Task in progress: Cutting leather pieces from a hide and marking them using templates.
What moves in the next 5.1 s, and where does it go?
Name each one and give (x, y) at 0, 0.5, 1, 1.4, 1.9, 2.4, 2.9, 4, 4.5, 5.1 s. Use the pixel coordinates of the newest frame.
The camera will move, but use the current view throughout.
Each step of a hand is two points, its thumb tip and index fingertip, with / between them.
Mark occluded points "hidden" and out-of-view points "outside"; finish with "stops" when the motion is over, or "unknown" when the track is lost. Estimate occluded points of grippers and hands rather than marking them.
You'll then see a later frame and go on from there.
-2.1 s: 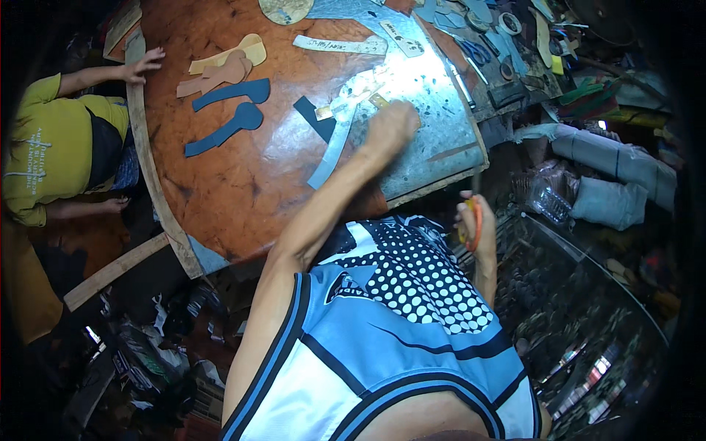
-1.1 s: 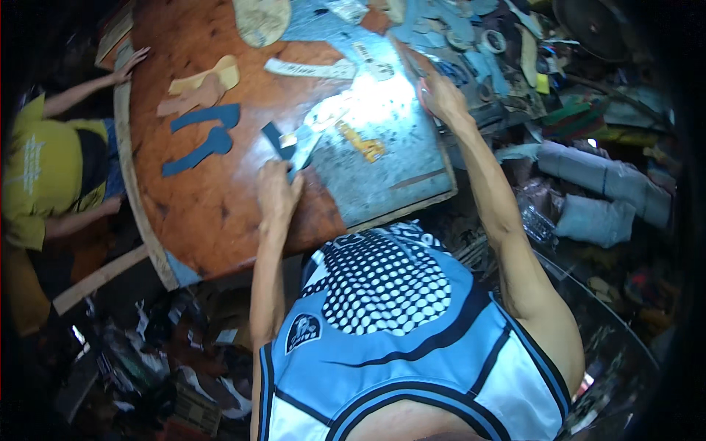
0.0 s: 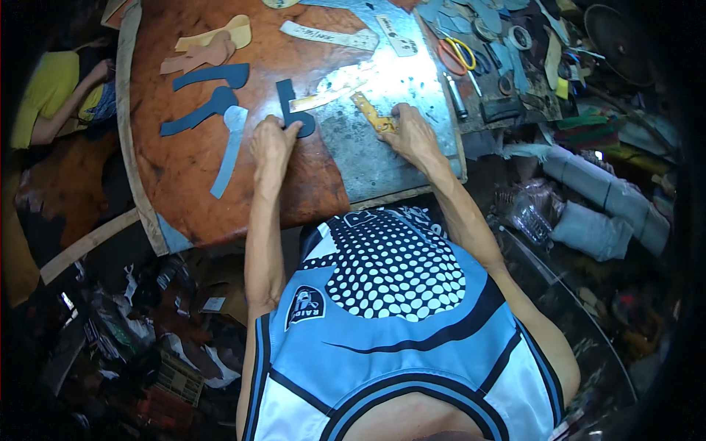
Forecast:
scissors with orange and yellow handles: (450, 50) (450, 50) (450, 50) (450, 50) (450, 50) (450, 50) (450, 50) (450, 50) (449, 44) (474, 40)
dark leather piece with a rounded end: (293, 111) (292, 125) (370, 126) (368, 136) stops
short yellow template: (373, 116) (378, 115) (415, 75) (395, 41) (398, 34) (391, 95) (396, 118) (403, 109) stops
short beige cardboard template with handwriting: (397, 37) (397, 37) (397, 37) (397, 37) (399, 50) (364, 112) (348, 108) (369, 84) (346, 89) (348, 87)
reddish-brown leather scrap: hidden hidden hidden hidden hidden hidden hidden (455, 78) (455, 78) (440, 54)
left hand: (300, 125)/(280, 128) (290, 136)/(295, 138) (362, 142)/(356, 156) (356, 137)/(342, 151) (369, 128)/(360, 132) (357, 116)/(358, 111) (326, 102)/(342, 96) (349, 71)/(358, 76) (325, 82)/(332, 80) (328, 83)/(333, 78)
right hand: (384, 134)/(398, 114) (381, 140)/(395, 124) (430, 92)/(423, 89) (409, 54)/(409, 52) (399, 56)/(406, 49) (404, 115)/(400, 105) (419, 129)/(411, 124) (425, 118)/(424, 109) (451, 59)/(458, 44) (451, 78)/(459, 70)

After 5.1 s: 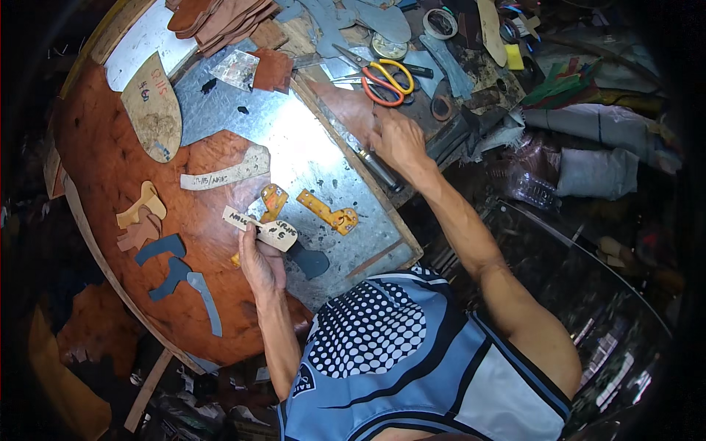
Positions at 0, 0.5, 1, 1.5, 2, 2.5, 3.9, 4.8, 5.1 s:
scissors with orange and yellow handles: (377, 76) (377, 76) (377, 76) (371, 71) (391, 74) stops
short yellow template: (328, 213) (328, 213) (328, 213) (328, 213) (328, 213) (328, 213) (326, 209) (287, 257) (287, 256)
short beige cardboard template with handwriting: (263, 228) (263, 229) (265, 229) (259, 236) (257, 238) (235, 271) (245, 287) hidden hidden
reddish-brown leather scrap: (347, 110) (326, 30) (323, 36) stops
shiny metal sheet scrap: hidden (338, 110) (338, 110) (338, 110) (338, 110) (357, 100) (360, 94) stops
left hand: (247, 227)/(251, 213) (249, 227)/(251, 213) (252, 225)/(256, 213) (244, 233)/(246, 220) (251, 243)/(246, 227) (230, 276)/(223, 263) (235, 295)/(234, 285) (275, 268)/(277, 253) (274, 269)/(276, 252)
right hand: (372, 129)/(378, 114) (370, 65)/(375, 54) (342, 125)/(368, 101) (386, 82)/(389, 84) (356, 119)/(372, 100) (373, 95)/(377, 90) (348, 217)/(340, 211) (314, 258)/(304, 250) (313, 258)/(304, 249)

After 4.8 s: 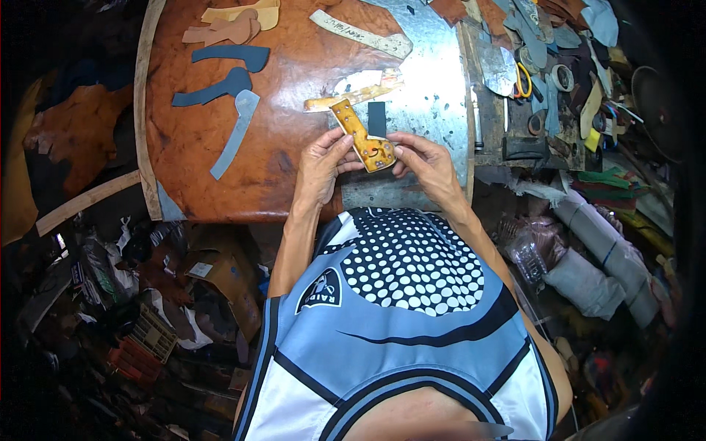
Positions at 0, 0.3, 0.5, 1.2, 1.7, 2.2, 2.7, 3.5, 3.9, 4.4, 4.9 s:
short yellow template: (362, 138) (363, 137) (363, 138) (363, 135) (387, 133) (425, 122) stops
left hand: (347, 137)/(354, 128) (347, 137)/(354, 127) (349, 137)/(357, 127) (348, 132)/(358, 128) (369, 119)/(375, 119) (410, 126)/(414, 107) (414, 134)/(410, 106) (416, 137)/(412, 106) (414, 139)/(412, 107) (414, 141)/(410, 107) (417, 148)/(413, 109)
right hand: (397, 150)/(388, 139) (395, 150)/(387, 139) (395, 150)/(387, 139) (395, 147)/(388, 137) (416, 147)/(410, 140) (445, 141)/(449, 130) (443, 151)/(448, 135) stops

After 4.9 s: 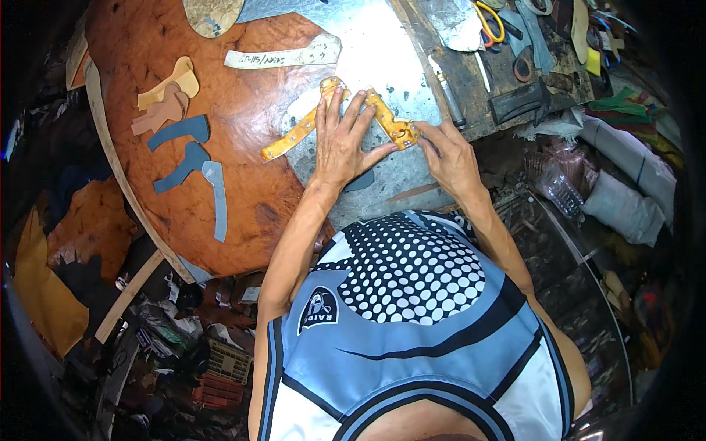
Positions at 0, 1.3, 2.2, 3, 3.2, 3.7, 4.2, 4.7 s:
left hand: (394, 149)/(374, 109) (392, 144)/(373, 110) (391, 143)/(372, 109) (391, 139)/(378, 119) (394, 136)/(381, 117) (394, 134)/(386, 116) stops
right hand: (423, 143)/(420, 125) (426, 141)/(422, 122) (426, 141)/(422, 122) (489, 64)/(490, 61) (495, 71)/(500, 67) (428, 121)/(429, 113) (409, 119)/(409, 111) (410, 117)/(410, 111)

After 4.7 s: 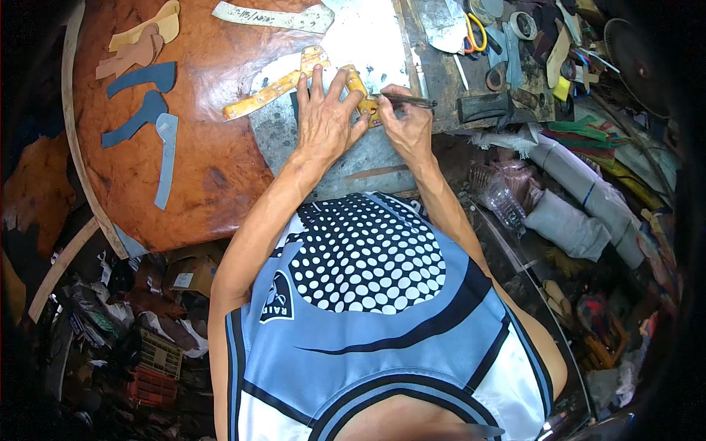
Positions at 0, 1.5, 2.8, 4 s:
dark marking pen: (406, 99) (403, 102) (414, 125) (415, 117)
right hand: (383, 100)/(384, 96) (387, 105)/(387, 97) (399, 123)/(401, 114) (398, 120)/(400, 113)

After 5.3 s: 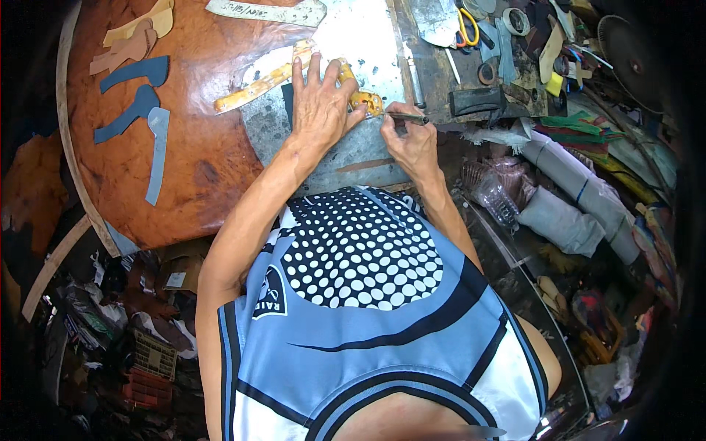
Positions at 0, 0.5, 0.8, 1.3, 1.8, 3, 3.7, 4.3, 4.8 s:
short yellow template: (360, 93) (359, 95) (358, 94) (354, 93) (349, 77) (350, 82) (348, 87) (362, 100) (366, 101)
dark marking pen: (404, 116) (405, 120) (390, 116) (380, 108) (359, 94) (370, 106) (371, 110) (383, 118) (388, 124)
left hand: (363, 106)/(351, 87) (353, 96)/(350, 84) (349, 90)/(347, 83) (377, 73)/(351, 72) (429, 69)/(386, 54) (426, 78)/(381, 57) (412, 77)/(370, 63) (356, 77)/(355, 72) (357, 79)/(356, 73)
right hand: (388, 119)/(391, 114) (384, 120)/(385, 111) (372, 117)/(370, 105) (361, 110)/(362, 99) (352, 96)/(352, 82) (356, 103)/(359, 91) (358, 109)/(361, 98) (369, 120)/(368, 107) (370, 126)/(370, 112)

